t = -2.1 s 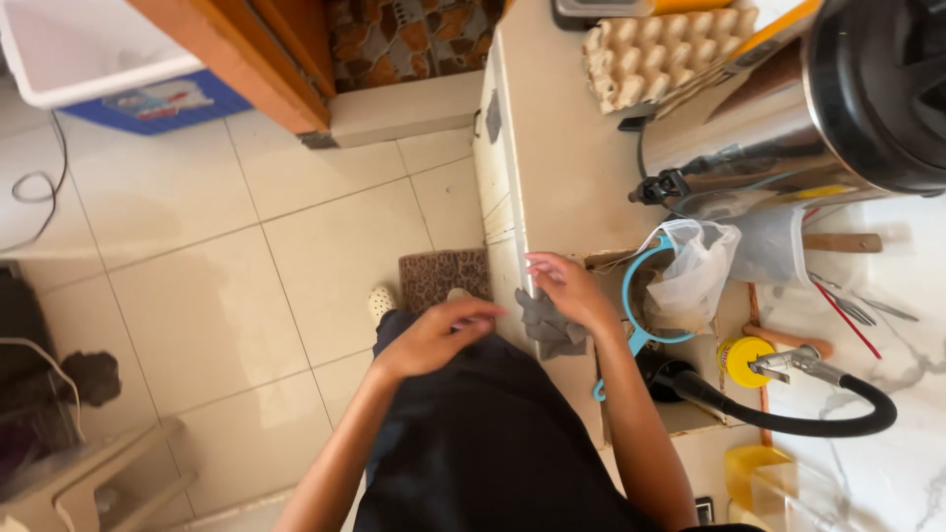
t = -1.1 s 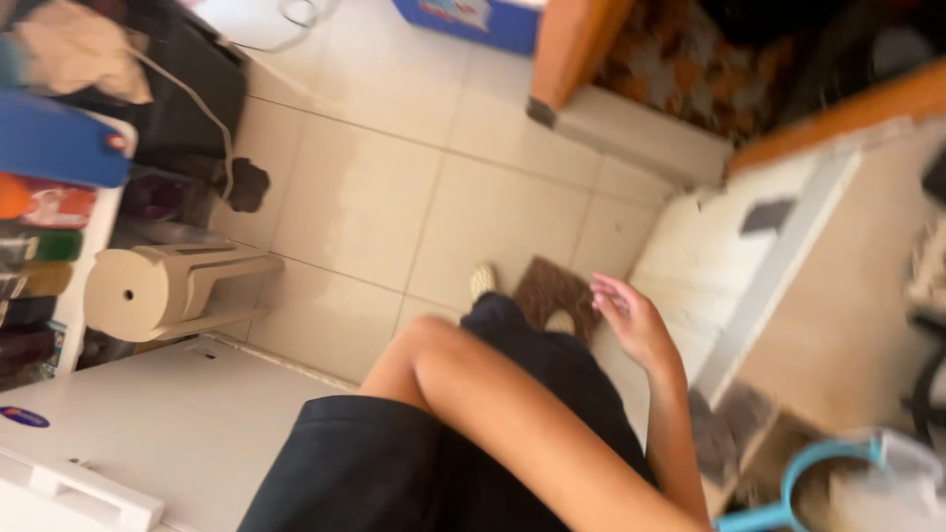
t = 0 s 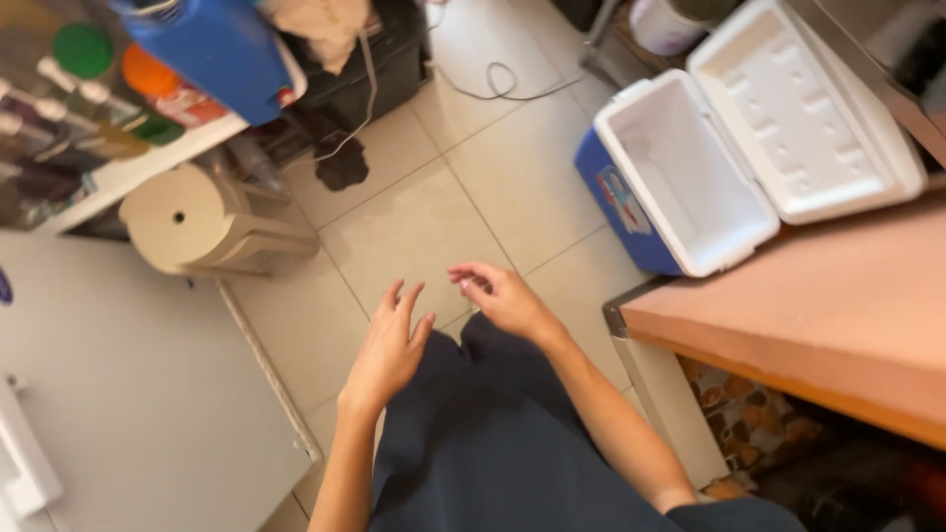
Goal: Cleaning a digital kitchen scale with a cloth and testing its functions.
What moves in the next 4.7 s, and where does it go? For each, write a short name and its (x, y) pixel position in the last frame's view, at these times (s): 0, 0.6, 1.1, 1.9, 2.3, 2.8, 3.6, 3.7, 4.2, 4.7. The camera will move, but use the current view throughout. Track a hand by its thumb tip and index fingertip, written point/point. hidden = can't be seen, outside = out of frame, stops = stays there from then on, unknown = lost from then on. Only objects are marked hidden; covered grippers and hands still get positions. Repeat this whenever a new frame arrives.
dark tablet: hidden hidden hidden hidden (124, 209) (142, 189) hidden hidden hidden hidden
left hand: (437, 314)/(426, 279) (406, 318)/(396, 291) (345, 232)/(322, 222) (349, 388)/(339, 394) (347, 390)/(339, 396) (346, 325)/(340, 327) (363, 286)/(355, 290) (366, 289)/(359, 294) (413, 377)/(409, 388) (616, 423)/(618, 433)
right hand: (469, 281)/(457, 267) (427, 298)/(415, 289) (352, 210)/(340, 216) unknown

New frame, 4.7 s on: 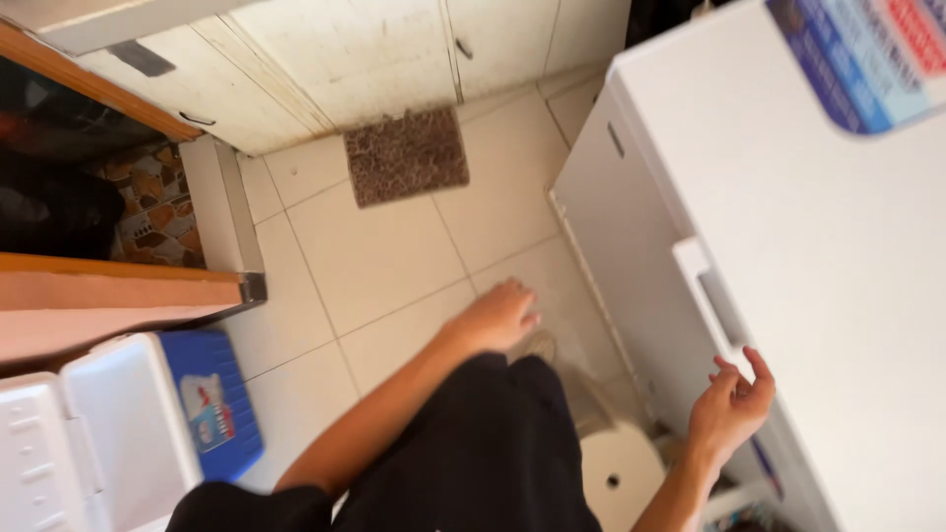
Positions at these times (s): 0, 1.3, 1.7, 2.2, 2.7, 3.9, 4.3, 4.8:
black digital kitchen scale: hidden hidden hidden hidden hidden (662, 35) outside outside
left hand: (540, 319)/(533, 302) (415, 184)/(417, 178) (444, 30)/(438, 24) outside outside outside outside outside
right hand: (739, 371)/(754, 352) (496, 145)/(498, 127) outside outside outside (668, 35)/(668, 44) outside outside

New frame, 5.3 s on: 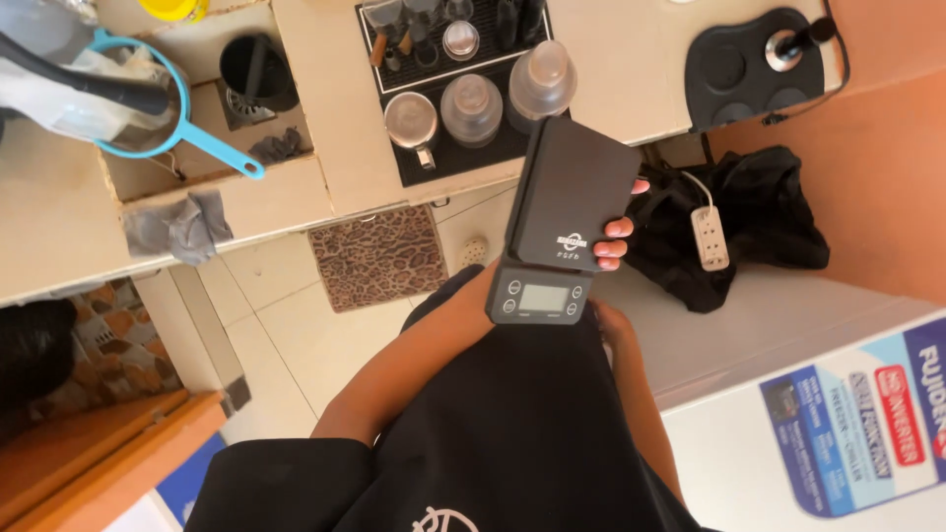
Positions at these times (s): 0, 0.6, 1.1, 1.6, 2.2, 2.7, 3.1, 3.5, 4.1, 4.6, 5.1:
black digital kitchen scale: (565, 219) (686, 221) (825, 214) (782, 157) (870, 91) (794, 138) (749, 133) (763, 121) (797, 174) (772, 208) (812, 223)
light grey-beige cloth: hidden outside outside outside hidden (873, 430) outside outside outside outside outside
left hand: (581, 175)/(645, 186) (690, 180)/(728, 203) (833, 9)/(818, 9) unknown
right hand: (591, 299)/(583, 309) (751, 167)/(700, 173) (838, 176)/(811, 163) (888, 126)/(827, 123) outside/(918, 14) outside/(871, 59) (917, 107)/(828, 68) outside/(859, 45) (836, 110)/(743, 113) (919, 194)/(803, 126) outside/(792, 142)

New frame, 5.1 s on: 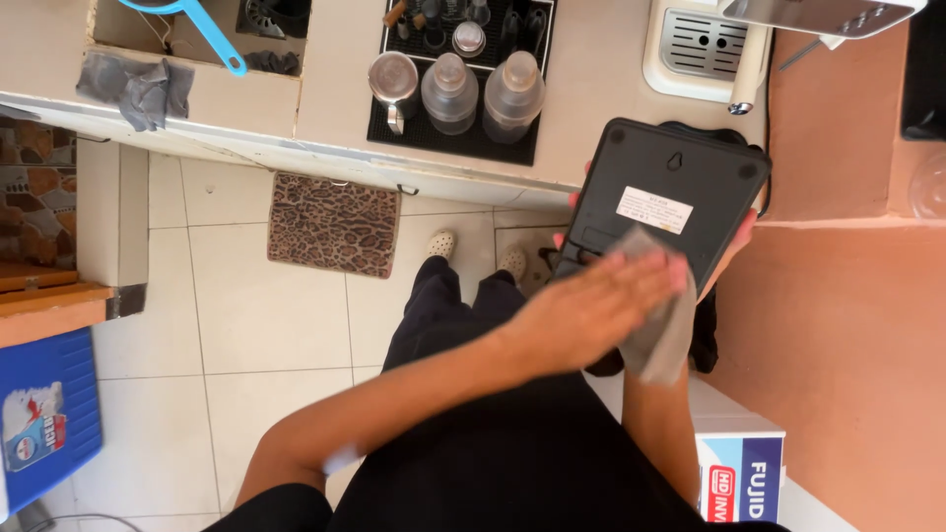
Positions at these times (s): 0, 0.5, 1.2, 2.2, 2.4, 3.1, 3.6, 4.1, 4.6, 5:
black digital kitchen scale: (655, 222) (680, 191) (704, 183) (683, 171) (671, 166) (599, 144) (589, 157) (576, 144) (553, 128) (571, 144)
light grey-beige cloth: (658, 303) (645, 309) (611, 271) (594, 269) (647, 289) (485, 181) (491, 221) (487, 217) (470, 215) (478, 221)
left hand: (607, 290)/(674, 251) (605, 302)/(649, 279) (581, 255)/(609, 214) (584, 266)/(614, 243) (640, 298)/(679, 279) (497, 196)/(496, 164) (498, 210)/(512, 210) (483, 207)/(506, 223) (469, 202)/(487, 196) (479, 213)/(497, 215)
right hand: (755, 209)/(659, 144) (777, 201)/(714, 127) (748, 179)/(660, 131) (759, 173)/(642, 122) (677, 154)/(623, 126) (613, 224)/(604, 196) (601, 243)/(600, 208) (586, 258)/(594, 184) (532, 307)/(532, 310) (658, 197)/(634, 189)

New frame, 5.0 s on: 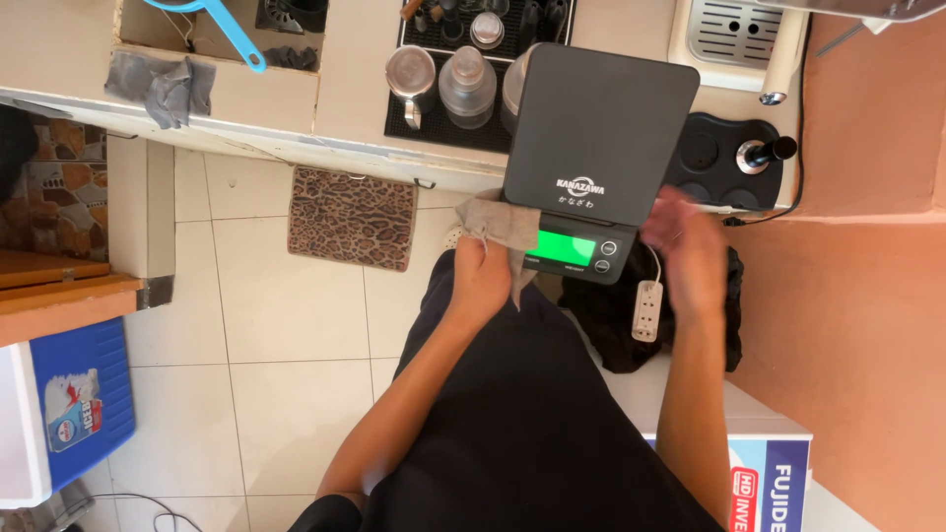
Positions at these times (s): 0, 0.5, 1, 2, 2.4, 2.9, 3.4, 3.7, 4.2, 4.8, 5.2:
black digital kitchen scale: (594, 158) (615, 199) (639, 170) (613, 189) (595, 205) (618, 207) (627, 189) (613, 197) (665, 150) (646, 129) (622, 144)
light grey-beige cloth: (500, 232) (522, 248) (580, 313) (561, 164) (619, 264) (650, 151) (632, 233) (658, 205) (528, 216) (589, 340) (571, 319)
left hand: (501, 224)/(518, 226) (512, 237)/(526, 246) (575, 302)/(591, 260) (567, 193)/(584, 119) (619, 264)/(666, 246) (635, 212)/(694, 182) (605, 245)/(630, 229) (634, 223)/(662, 210) (505, 232)/(531, 195) (612, 314)/(607, 311) (581, 308)/(584, 254)
right hand: (680, 212)/(655, 203) (711, 207)/(602, 104) (732, 188)/(609, 115) (637, 156)/(592, 110) (636, 160)/(621, 118) (629, 186)/(636, 151) (606, 182)/(622, 145) (559, 170)/(575, 114) (590, 168)/(595, 116) (648, 197)/(634, 162) (672, 197)/(638, 162)

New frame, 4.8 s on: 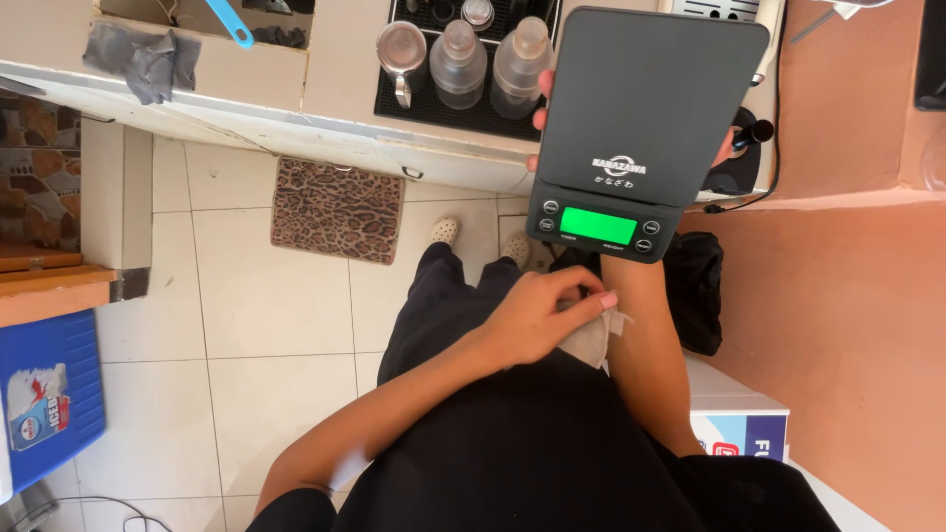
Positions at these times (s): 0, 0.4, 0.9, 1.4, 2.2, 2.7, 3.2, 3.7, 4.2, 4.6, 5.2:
black digital kitchen scale: (636, 130) (612, 144) (605, 150) (581, 141) (583, 125) (566, 131) (555, 133) (553, 135) (552, 135) (512, 137) (503, 143)
light grey-beige cloth: (588, 331) (571, 310) (588, 320) (574, 319) (501, 297) (493, 292) (490, 286) (488, 286) (487, 286) (478, 288) (465, 291)
left hand: (611, 305)/(604, 303) (581, 299)/(584, 246) (597, 299)/(598, 225) (575, 295)/(581, 238) (498, 276)/(491, 182) (496, 253)/(480, 184) (487, 243)/(473, 182) (485, 242)/(472, 183) (484, 240)/(472, 180) (462, 239)/(450, 185) (450, 242)/(440, 187)
right hand: (636, 197)/(624, 161) (660, 196)/(629, 161) (690, 149)/(611, 99) (680, 125)/(562, 76) (666, 105)/(632, 109) (655, 107)/(621, 123) (646, 108)/(608, 121) (640, 111)/(606, 123) (641, 108)/(608, 126) (597, 178)/(552, 153) (548, 240)/(534, 162)

